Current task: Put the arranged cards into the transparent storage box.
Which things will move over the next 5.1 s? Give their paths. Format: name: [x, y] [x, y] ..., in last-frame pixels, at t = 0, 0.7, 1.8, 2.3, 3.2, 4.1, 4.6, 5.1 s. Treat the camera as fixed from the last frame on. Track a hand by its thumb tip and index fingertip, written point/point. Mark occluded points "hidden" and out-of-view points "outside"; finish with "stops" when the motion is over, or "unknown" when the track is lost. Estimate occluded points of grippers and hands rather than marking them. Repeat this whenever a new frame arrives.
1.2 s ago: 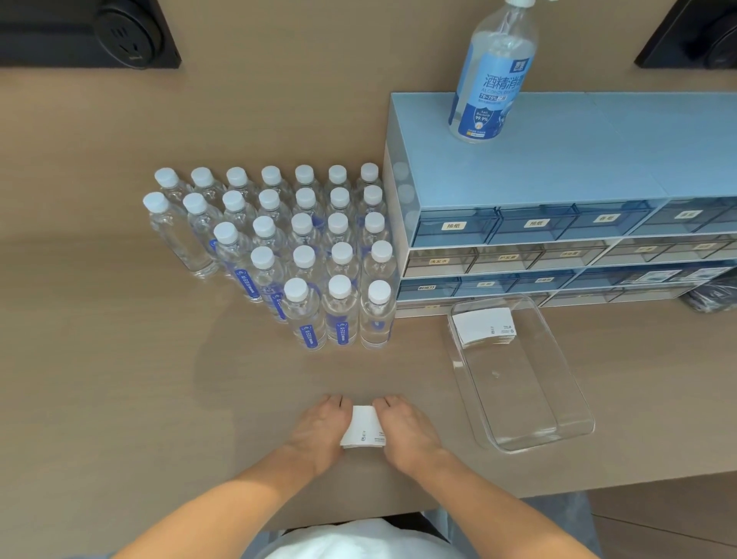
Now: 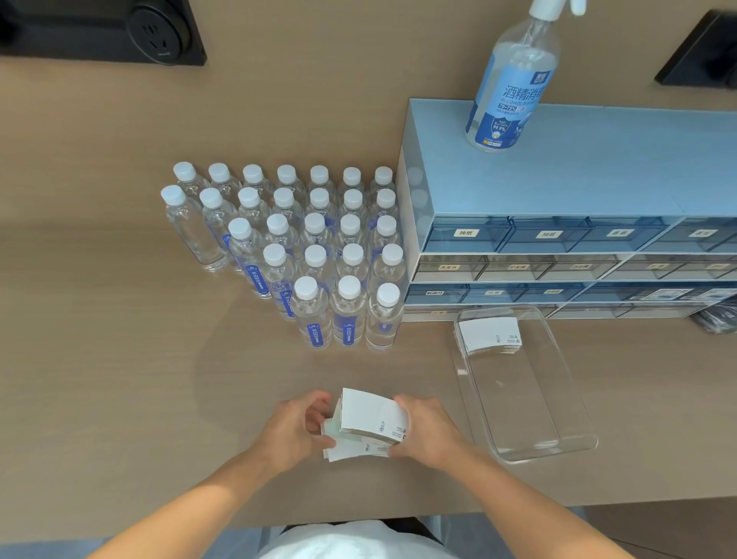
stack of white cards: [368, 421] [379, 407] [359, 430] [358, 435] [352, 435] [355, 431] [415, 402] [529, 377]
left hand: [332, 450]/[338, 404] [315, 440]/[324, 401] [301, 397]/[311, 399] [332, 449]/[343, 419] [317, 383]/[329, 411] [327, 441]/[334, 417] [377, 406]/[387, 391] [496, 394]/[497, 362]
right hand: [389, 450]/[391, 417] [396, 439]/[412, 411] [389, 444]/[388, 419] [389, 440]/[370, 416] [378, 435]/[373, 435] [388, 439]/[371, 416] [443, 416]/[432, 392] [554, 392]/[541, 368]

